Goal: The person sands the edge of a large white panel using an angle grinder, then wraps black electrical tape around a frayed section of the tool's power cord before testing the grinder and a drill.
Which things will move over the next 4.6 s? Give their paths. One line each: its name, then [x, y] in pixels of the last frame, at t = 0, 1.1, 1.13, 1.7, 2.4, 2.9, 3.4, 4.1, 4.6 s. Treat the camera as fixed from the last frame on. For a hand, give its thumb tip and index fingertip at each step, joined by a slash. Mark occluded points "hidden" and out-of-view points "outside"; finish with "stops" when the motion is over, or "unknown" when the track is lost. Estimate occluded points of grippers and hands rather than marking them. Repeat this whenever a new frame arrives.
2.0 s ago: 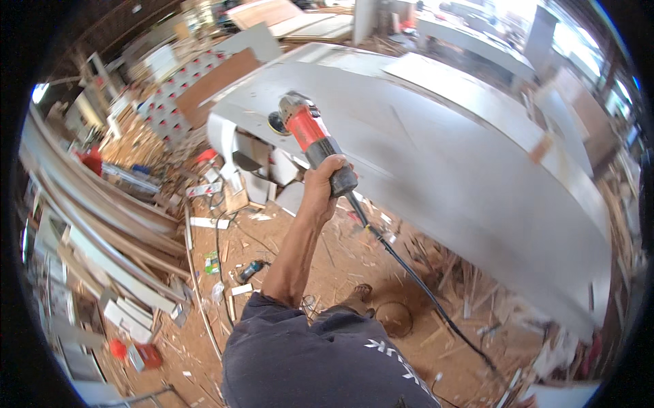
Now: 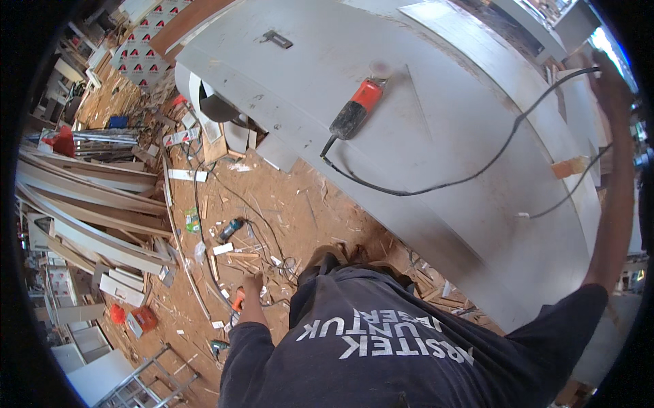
left hand: [262, 269]/[256, 274] [184, 192]/[182, 192] [179, 187]/[177, 188] [175, 217]/[178, 222] [116, 141]/[115, 145] [127, 108]/[128, 112] [129, 100]/[129, 103] [132, 93]/[132, 98] [139, 74]/[140, 76]

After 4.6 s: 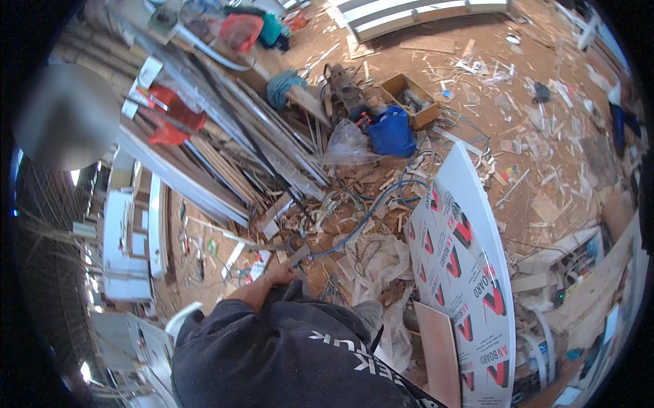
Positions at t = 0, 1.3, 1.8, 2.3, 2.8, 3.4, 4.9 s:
teal cordless drill: [574, 356] [177, 252] [162, 265] [157, 304] [148, 318] [149, 340] [152, 344]
black power cord with white plug: [147, 350] [147, 350] [147, 350] [147, 350] [147, 350] [147, 350] [146, 336]
left hand: [297, 279]/[291, 280] [198, 254]/[210, 251] [170, 262]/[172, 260] [161, 300]/[164, 303] [151, 316]/[154, 319] [153, 338]/[155, 342] [150, 322]/[151, 322]
right hand: [572, 355]/[589, 347] [197, 262]/[188, 251] [173, 256]/[164, 263] [174, 244]/[173, 243] [205, 242]/[207, 240] [153, 282]/[152, 281] [146, 329]/[146, 331]

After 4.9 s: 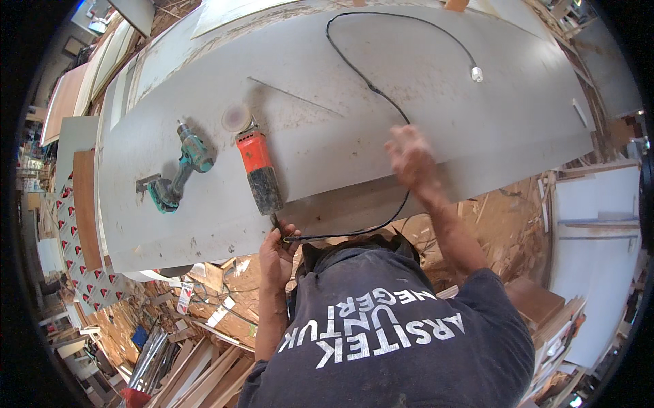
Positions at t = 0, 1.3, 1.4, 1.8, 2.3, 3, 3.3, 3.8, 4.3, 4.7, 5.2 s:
red and black angle grinder: [256, 163] [254, 157] [252, 156] [236, 148] [240, 143] [242, 139] [240, 139] [242, 149] [249, 157] stops
black power cord with white plug: [393, 105] [423, 118] [425, 121] [411, 126] [405, 126] [397, 130] [403, 127] stops
left hand: [277, 230]/[283, 225] [294, 229]/[303, 227] [292, 227]/[301, 226] [271, 203]/[285, 200] [256, 179]/[272, 189] [249, 175]/[264, 181] [245, 173]/[261, 178] [262, 198]/[271, 198] [284, 213]/[290, 215] [278, 216]/[282, 217] [269, 218]/[279, 216]
right hand: [386, 151]/[393, 137] [297, 232]/[300, 224] [297, 233]/[296, 225] [302, 212]/[299, 204] [277, 205]/[282, 202] [270, 197]/[273, 207] [292, 216]/[300, 210] [294, 234]/[300, 226] [290, 224]/[290, 218] [326, 202]/[329, 202] [291, 217]/[289, 218]

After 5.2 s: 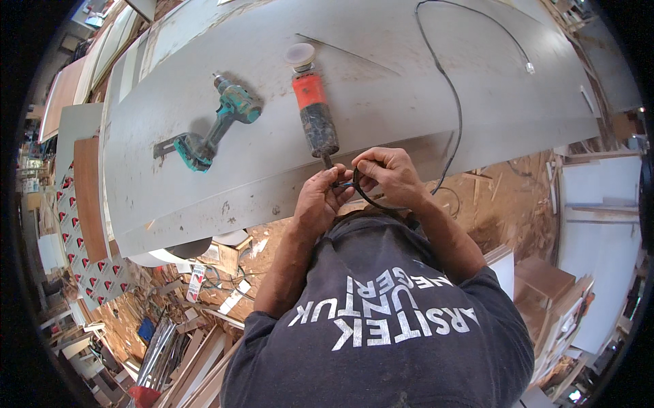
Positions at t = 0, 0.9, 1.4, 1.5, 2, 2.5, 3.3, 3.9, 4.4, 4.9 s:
red and black angle grinder: [313, 105] [312, 105] [316, 108] [316, 109] [318, 108] [316, 108] [319, 92] stops
black power cord with white plug: [454, 90] [450, 87] [454, 84] [456, 84] [456, 82] [459, 89] [465, 88] [419, 75] [431, 73] [408, 81]
left hand: [331, 169]/[340, 167] [328, 184]/[330, 172] [345, 183]/[347, 174] [344, 182]/[347, 175] [355, 176]/[360, 173] [352, 178]/[352, 181] [373, 180]/[366, 194] [399, 92]/[394, 91] [398, 95]/[410, 104] [395, 93]/[397, 91]
right hand: [361, 164]/[355, 166] [350, 180]/[345, 181] [360, 188]/[358, 183] [362, 189]/[360, 182] [368, 187]/[370, 182] [359, 191]/[361, 184] [452, 90]/[460, 82] [418, 85]/[417, 88] [466, 78]/[475, 57] [445, 87]/[443, 97]

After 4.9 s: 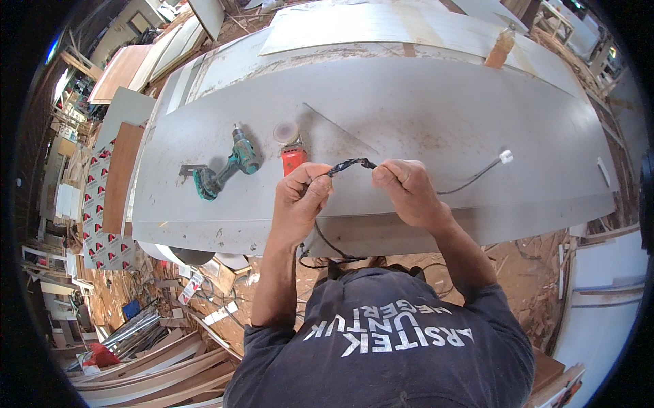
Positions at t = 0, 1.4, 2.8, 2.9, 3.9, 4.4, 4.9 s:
black power cord with white plug: [342, 166] [244, 162] [244, 190] [245, 188] [252, 183] [270, 191] [390, 161]
left hand: [325, 177]/[332, 175] [300, 172]/[305, 169] [293, 187]/[292, 178] [292, 186]/[292, 178] [296, 182]/[302, 187] [288, 199]/[293, 204] [322, 230]/[329, 231]
right hand: [377, 173]/[382, 181] [317, 164]/[320, 158] [311, 179]/[311, 189] [311, 178]/[312, 187] [321, 185]/[323, 179] [446, 152]/[451, 150] [502, 96]/[498, 90]

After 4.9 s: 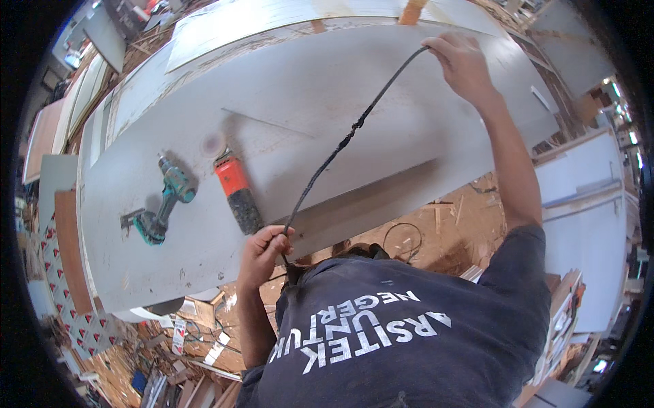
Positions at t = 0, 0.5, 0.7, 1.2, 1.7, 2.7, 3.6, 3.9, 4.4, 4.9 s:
red and black angle grinder: [235, 187] [235, 187] [235, 187] [235, 187] [235, 187] [235, 187] [232, 181] [229, 187] [216, 197] [206, 180]
teal cordless drill: [168, 200] [168, 200] [168, 200] [168, 200] [168, 200] [172, 193] [369, 167] [363, 168] [332, 179] [326, 186]
black power cord with white plug: [342, 145] [358, 132] [390, 123] [426, 124] [389, 133] [369, 90] stops
left hand: [283, 236]/[290, 234] [339, 194]/[344, 194] [362, 187]/[361, 181] [205, 253]/[206, 252] [213, 236]/[211, 233] [180, 204]/[170, 202] [263, 198]/[224, 192] [246, 192]/[231, 191] [203, 201]/[223, 192] [193, 185]/[217, 169]
right hand: [433, 49]/[427, 44] [356, 170]/[350, 165] [377, 148]/[372, 148] [488, 36]/[486, 41] [384, 92]/[391, 81] [308, 194]/[315, 180] [361, 162]/[357, 149] [357, 175]/[350, 160] [327, 190]/[318, 175] [319, 200]/[310, 179]

